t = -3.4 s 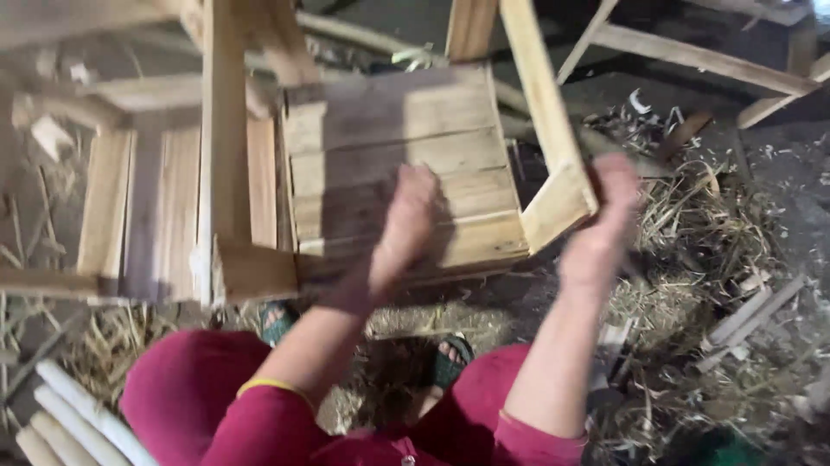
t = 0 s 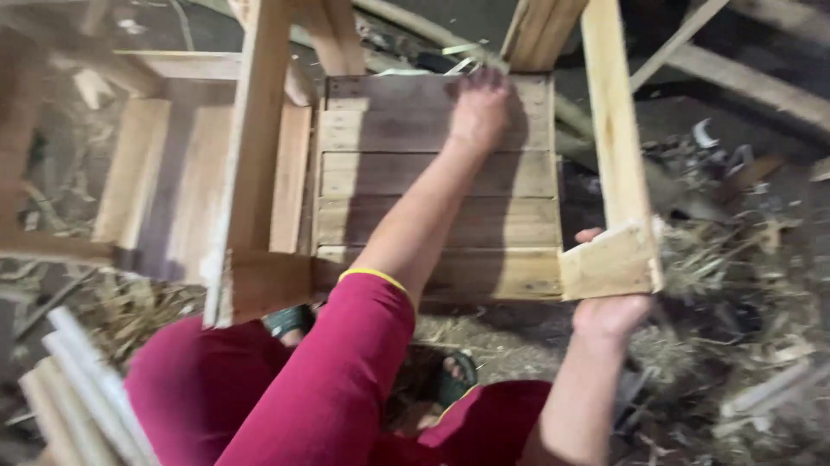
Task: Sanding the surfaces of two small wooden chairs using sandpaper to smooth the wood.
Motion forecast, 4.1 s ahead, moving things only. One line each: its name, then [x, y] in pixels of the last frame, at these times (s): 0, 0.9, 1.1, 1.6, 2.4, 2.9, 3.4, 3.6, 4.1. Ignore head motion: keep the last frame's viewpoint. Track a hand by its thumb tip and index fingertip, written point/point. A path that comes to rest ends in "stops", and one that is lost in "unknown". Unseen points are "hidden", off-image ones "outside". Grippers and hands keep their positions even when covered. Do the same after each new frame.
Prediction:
piece of sandpaper: [480, 80] [538, 95] [540, 171] [453, 293] [481, 224] [508, 206] [339, 122] [417, 97] [499, 142]
left hand: [498, 105]/[494, 100] [561, 130]/[559, 106] [556, 206]/[561, 184] [431, 301]/[445, 288] [503, 252]/[502, 228] [519, 230]/[530, 202] [362, 120]/[347, 103] [445, 110]/[435, 97] [528, 180]/[536, 156]
right hand: [648, 260]/[633, 220] [663, 268]/[624, 220] [663, 266]/[622, 219] [651, 267]/[615, 227] [647, 265]/[627, 225] [655, 268]/[617, 227] [658, 269]/[621, 230] [657, 271]/[618, 232] [651, 265]/[614, 223]

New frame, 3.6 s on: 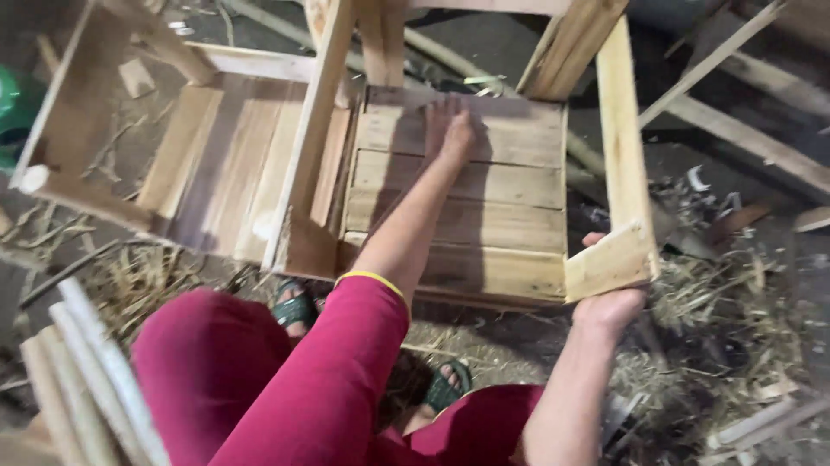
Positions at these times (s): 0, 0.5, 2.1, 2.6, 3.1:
piece of sandpaper: [447, 110] [519, 154] [427, 352] [231, 225] [304, 115]
left hand: [470, 124]/[462, 112] [541, 190]/[551, 170] [422, 377]/[450, 354] [242, 225]/[233, 200] [328, 134]/[321, 108]

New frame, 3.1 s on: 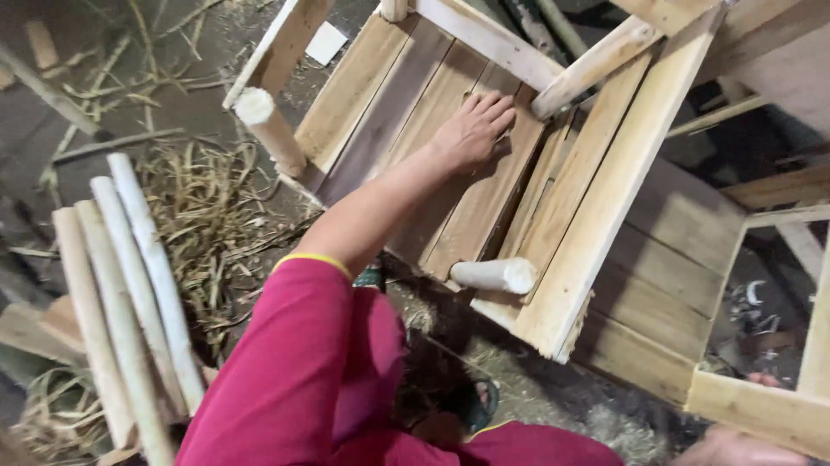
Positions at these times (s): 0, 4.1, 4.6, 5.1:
piece of sandpaper: [492, 111] outside [246, 91] [498, 259]
left hand: [509, 146]/[513, 112] outside [224, 126]/[266, 99] [465, 301]/[514, 263]

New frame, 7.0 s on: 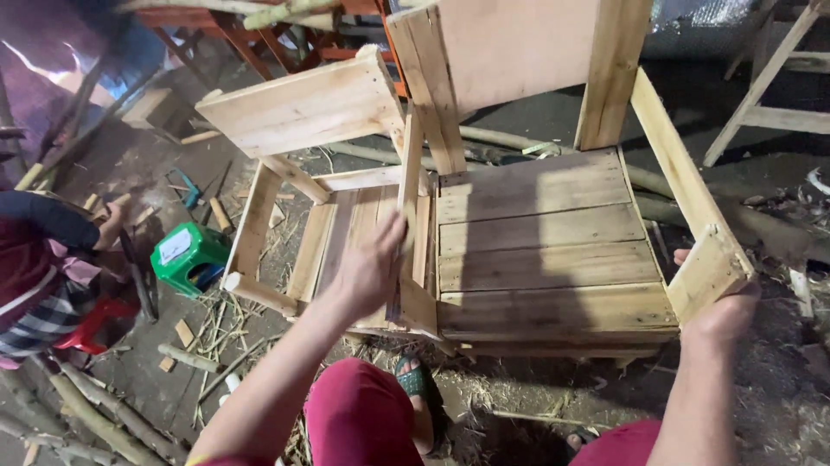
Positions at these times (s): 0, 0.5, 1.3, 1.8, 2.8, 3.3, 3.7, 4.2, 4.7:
piece of sandpaper: [393, 227] [405, 22] outside [561, 20] [612, 55] [606, 80] [593, 85] [596, 90] [591, 112]
left hand: [408, 241]/[404, 214] [415, 47]/[418, 12] outside [558, 74]/[590, 25] [600, 87]/[632, 45] [604, 111]/[620, 69] [602, 99]/[603, 91] [599, 120]/[597, 100] [584, 164]/[594, 117]
right hand: [742, 270]/[714, 238] [716, 273]/[689, 255] [724, 280]/[696, 255] [713, 282]/[691, 256] [704, 273]/[682, 247] [706, 268]/[686, 246] [711, 267]/[684, 245] stops

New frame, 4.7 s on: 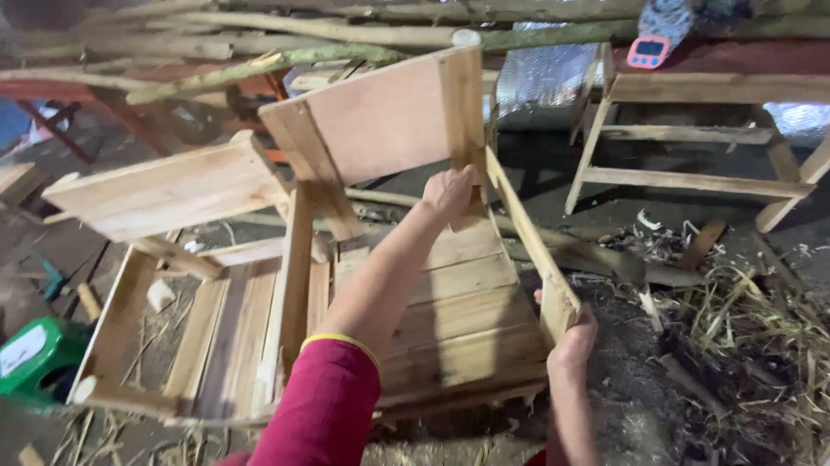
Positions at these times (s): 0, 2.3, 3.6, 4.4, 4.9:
piece of sandpaper: [464, 179] [358, 248] [336, 413] [478, 354] [460, 310]
left hand: [466, 223]/[467, 183] outside outside outside outside
right hand: [575, 308]/[553, 292] [361, 258]/[343, 251] [360, 434]/[348, 423] [475, 392]/[463, 351] [459, 335]/[455, 311]

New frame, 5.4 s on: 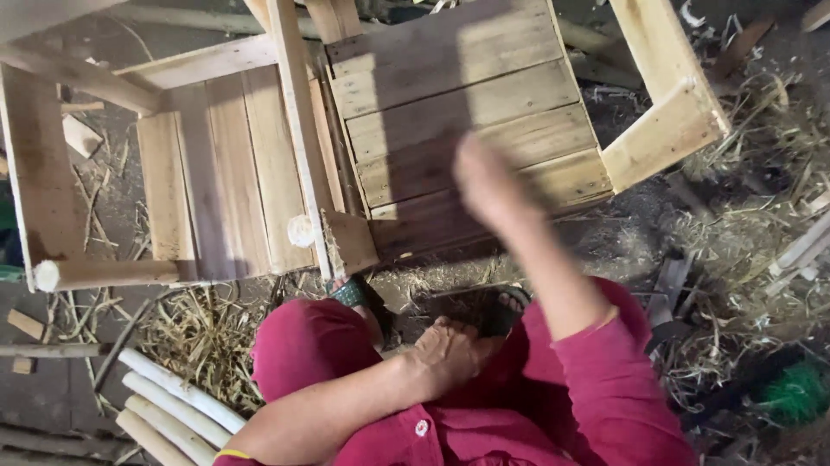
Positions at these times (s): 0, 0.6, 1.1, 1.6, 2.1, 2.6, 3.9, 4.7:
piece of sandpaper: [472, 149] [451, 201] [430, 55] [533, 9] [537, 62] [536, 182] [493, 281] [538, 263]
left hand: [480, 354]/[499, 334] [464, 230]/[438, 214] [456, 67]/[427, 40] [556, 28]/outside [557, 87]/[559, 72] [546, 215]/[556, 193] [509, 317]/[516, 289] [557, 232]/[556, 185]
right hand: [483, 163]/[485, 178] [479, 214]/[464, 167] [755, 113]/[736, 71] [713, 119]/[695, 79] [690, 109]/[645, 83] [685, 107]/[648, 84] [685, 122]/[638, 94] [683, 113]/[655, 84]

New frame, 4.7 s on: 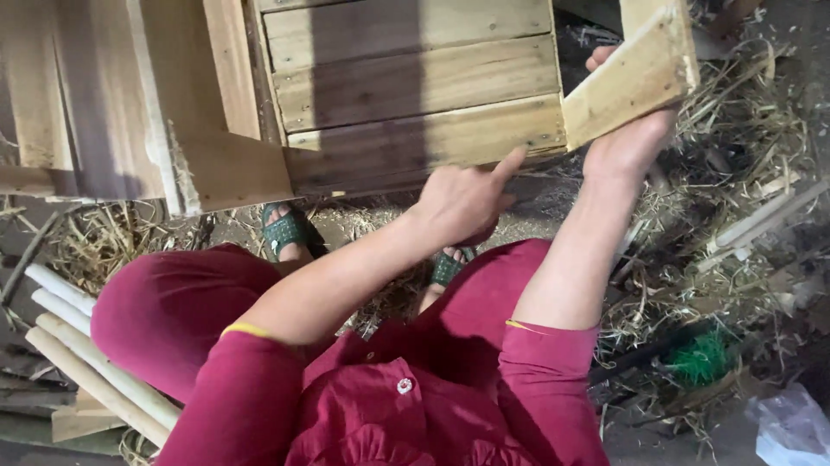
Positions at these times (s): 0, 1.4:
piece of sandpaper: [477, 233] [360, 286]
left hand: [503, 202]/[512, 148] [364, 280]/[369, 266]
right hand: [667, 81]/[644, 39] [550, 267]/[563, 200]

